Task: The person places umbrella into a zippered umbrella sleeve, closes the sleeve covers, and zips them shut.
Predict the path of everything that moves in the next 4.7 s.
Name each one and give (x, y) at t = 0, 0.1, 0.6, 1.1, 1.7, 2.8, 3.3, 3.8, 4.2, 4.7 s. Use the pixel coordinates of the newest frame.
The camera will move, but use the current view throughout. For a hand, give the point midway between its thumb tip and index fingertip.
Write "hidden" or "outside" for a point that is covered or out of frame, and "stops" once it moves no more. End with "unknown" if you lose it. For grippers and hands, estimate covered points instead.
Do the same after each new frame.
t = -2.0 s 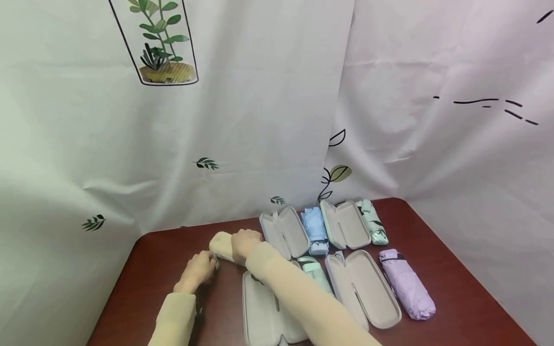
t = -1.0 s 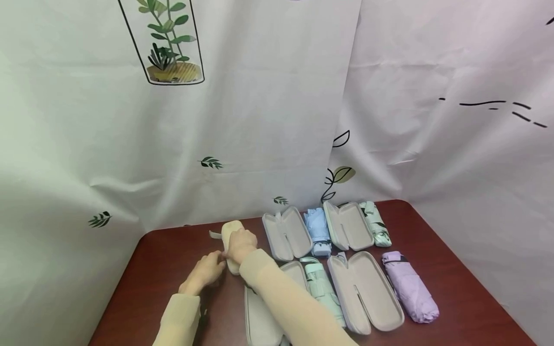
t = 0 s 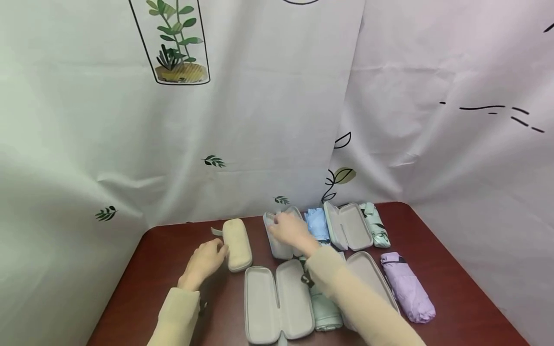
light blue folded umbrella: (318, 230) (318, 230) (318, 230) (317, 231) (315, 232) (310, 231) (310, 230) (310, 219) (297, 213) (283, 218)
left hand: (220, 250) (222, 247) (247, 236) (262, 234) (264, 239) (260, 237) stops
right hand: (267, 230) (275, 225) (304, 219) (310, 223) (310, 227) (309, 228) (307, 229) (307, 218) (294, 213) (280, 218)

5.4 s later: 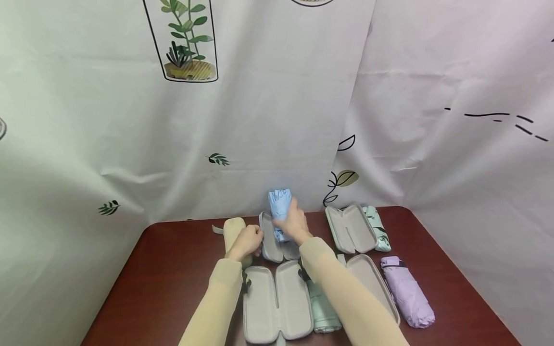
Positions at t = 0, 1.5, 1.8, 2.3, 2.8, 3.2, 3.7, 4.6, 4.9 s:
light blue folded umbrella: (282, 214) (292, 218) (291, 224) (290, 221) (293, 226) (294, 225) (296, 232) stops
right hand: (279, 212) (289, 211) (290, 217) (288, 216) (289, 221) (290, 220) (292, 224) (283, 217) (286, 218)

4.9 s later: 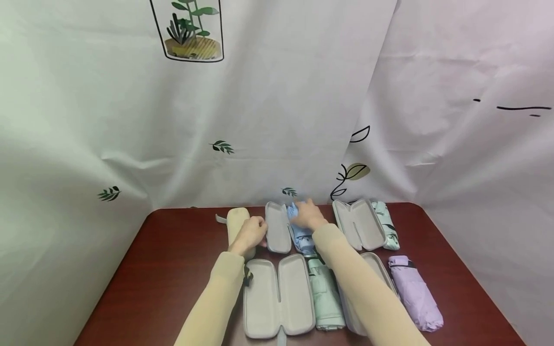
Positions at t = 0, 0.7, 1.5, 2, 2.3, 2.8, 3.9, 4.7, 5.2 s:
right hand: (291, 212) (290, 214) (298, 246) (298, 245) (297, 246) (297, 246) (294, 245) (289, 236) (295, 239)

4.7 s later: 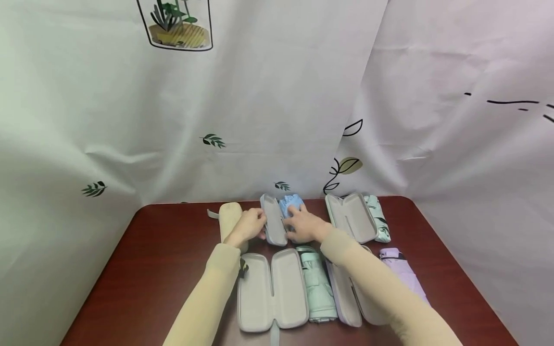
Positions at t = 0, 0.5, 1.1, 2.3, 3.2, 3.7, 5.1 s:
right hand: (282, 231) (288, 234) (284, 239) (286, 237) (291, 236) (289, 235) (292, 213)

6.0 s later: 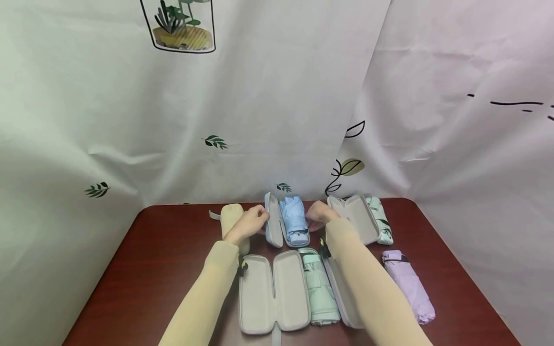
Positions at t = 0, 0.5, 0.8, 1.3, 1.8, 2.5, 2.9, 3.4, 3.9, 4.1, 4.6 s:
left hand: (264, 217) (263, 209) (268, 210) (278, 213) (282, 213) (284, 217) (284, 218) (284, 218) (273, 221) (276, 226) (270, 232)
right hand: (304, 221) (302, 219) (304, 221) (303, 223) (304, 220) (297, 217) (298, 213) (286, 216) stops

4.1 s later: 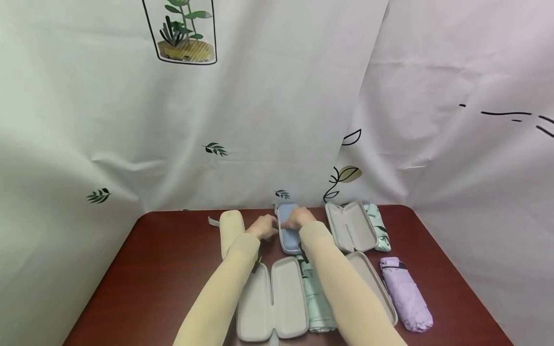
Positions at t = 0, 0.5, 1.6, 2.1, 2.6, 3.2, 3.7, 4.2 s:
left hand: (274, 232) (269, 237) (264, 253) (264, 254) (262, 254) (263, 251) (262, 247) (259, 242)
right hand: (286, 223) (285, 224) (286, 219) (280, 221) (287, 236) (285, 235) (284, 236) (290, 232)

